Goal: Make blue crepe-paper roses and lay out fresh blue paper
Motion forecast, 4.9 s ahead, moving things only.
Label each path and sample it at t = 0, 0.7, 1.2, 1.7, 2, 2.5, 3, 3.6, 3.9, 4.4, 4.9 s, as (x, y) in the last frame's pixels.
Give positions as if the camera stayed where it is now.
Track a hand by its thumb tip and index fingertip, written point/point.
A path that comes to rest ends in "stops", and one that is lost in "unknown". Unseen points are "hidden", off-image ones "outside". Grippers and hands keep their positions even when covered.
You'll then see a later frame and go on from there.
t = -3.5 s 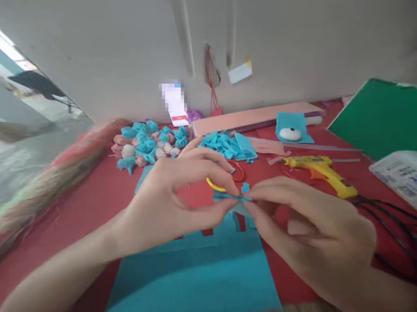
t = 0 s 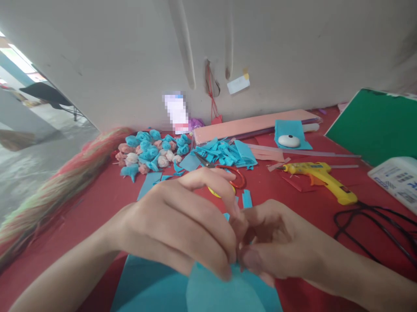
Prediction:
rolled blue crepe-paper cone: hidden hidden hidden (217, 227) (217, 227) (226, 216) (230, 203) (229, 220) (241, 209) (260, 236) (261, 262)
round blue crepe-paper petal: (223, 291) (227, 276) (240, 247) (240, 248) (238, 250) (243, 237) (249, 220) (240, 230) hidden hidden hidden
right hand: (232, 261)/(229, 273) (232, 244)/(234, 250) (243, 229)/(246, 238) (243, 225)/(244, 237) (235, 230)/(238, 241) (243, 227)/(243, 236) (238, 232)/(242, 222) (231, 237)/(231, 241) (237, 222)/(239, 224) (242, 219)/(234, 224) (240, 245)/(232, 249)

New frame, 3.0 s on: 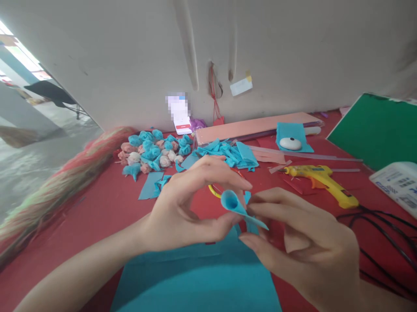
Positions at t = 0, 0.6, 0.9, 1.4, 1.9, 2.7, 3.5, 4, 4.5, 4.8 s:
rolled blue crepe-paper cone: (233, 203) (232, 219) (244, 209) (262, 236) (263, 262) (252, 225) (245, 223) (242, 226) (238, 210) (234, 213)
round blue crepe-paper petal: (251, 219) (243, 230) hidden hidden hidden hidden hidden hidden hidden hidden
left hand: (242, 216)/(256, 195) (240, 240)/(258, 218) (246, 226)/(249, 208) (242, 221)/(250, 227) (244, 247)/(251, 249) (256, 208)/(259, 200) (251, 231)/(254, 195) (244, 236)/(262, 197) (244, 229)/(255, 194) (251, 227)/(254, 219)
right hand: (241, 232)/(245, 221) (233, 236)/(233, 240) (240, 222)/(242, 223) (244, 219)/(236, 224) (242, 244)/(235, 248) (255, 204)/(250, 209) (256, 203)/(249, 211) (255, 207)/(255, 216) (261, 210)/(263, 218) (262, 219)/(252, 227)

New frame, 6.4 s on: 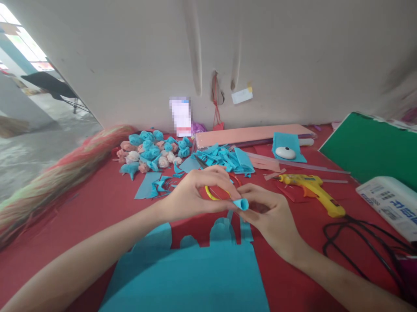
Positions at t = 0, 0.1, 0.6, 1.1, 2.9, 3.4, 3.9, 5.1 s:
rolled blue crepe-paper cone: (241, 205) (241, 199) (239, 185) (243, 185) (247, 193) (248, 194) (252, 190) (254, 200)
left hand: (236, 207)/(240, 204) (235, 205)/(239, 202) (235, 193)/(236, 195) (235, 191)/(236, 193) (236, 192)/(242, 192) (236, 192)/(242, 192) (239, 189)/(242, 193) (240, 204)/(244, 200)
right hand: (232, 207)/(232, 211) (231, 205)/(234, 210) (231, 199)/(232, 202) (238, 192)/(238, 190) unknown

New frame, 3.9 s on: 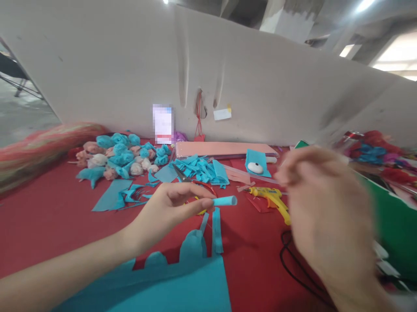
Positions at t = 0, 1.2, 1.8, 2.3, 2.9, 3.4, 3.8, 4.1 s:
rolled blue crepe-paper cone: (224, 202) (224, 212) (228, 212) (228, 213) (228, 217) (228, 218) (227, 221) (227, 225)
round blue crepe-paper petal: hidden hidden hidden hidden hidden (208, 217) (212, 214) (215, 211)
left hand: (212, 201)/(215, 205) (212, 216)/(216, 211) (210, 209)/(220, 213) (208, 208)/(216, 218) (204, 214)/(214, 225) (211, 215)/(215, 221) (210, 216)/(217, 222) (208, 216)/(218, 224)

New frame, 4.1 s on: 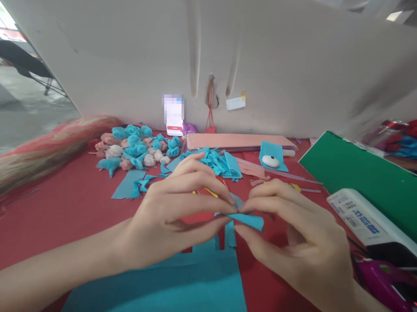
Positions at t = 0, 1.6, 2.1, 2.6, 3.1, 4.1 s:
rolled blue crepe-paper cone: (248, 221) (250, 238) (253, 236) (252, 241) (255, 234) (241, 217)
round blue crepe-paper petal: (233, 205) (221, 217) (227, 212) (234, 223) (249, 217) (223, 214)
right hand: (239, 217)/(242, 217) (246, 234)/(238, 237) (246, 235)/(241, 240) (248, 236)/(246, 247) (247, 231)/(254, 237) (237, 216)/(237, 222)

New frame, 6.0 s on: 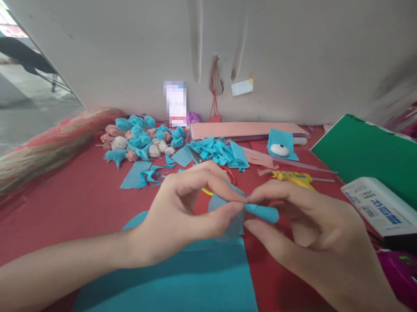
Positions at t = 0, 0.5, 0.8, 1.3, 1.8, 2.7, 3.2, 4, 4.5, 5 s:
rolled blue crepe-paper cone: (263, 212) (266, 223) (271, 227) (270, 225) (314, 185) (253, 191) (267, 175) (225, 225) (227, 225) (229, 227)
round blue crepe-paper petal: (227, 212) (229, 224) (236, 230) (247, 234) (225, 206) (226, 192) (216, 211) (213, 225) stops
left hand: (241, 205)/(247, 211) (240, 211)/(243, 218) (248, 210)/(248, 220) (250, 211)/(253, 221) (240, 195)/(220, 202) (238, 202)/(240, 162) (217, 216)/(218, 211) (210, 229)/(213, 216) (191, 251)/(194, 245) (200, 251)/(200, 251)
right hand: (246, 216)/(248, 208) (259, 217)/(261, 219) (257, 216)/(260, 221) (251, 219)/(258, 219) (277, 189)/(290, 190) (242, 197)/(244, 198) (253, 184)/(254, 184) (226, 238)/(217, 230) (226, 235)/(216, 228) (227, 240)/(221, 237)

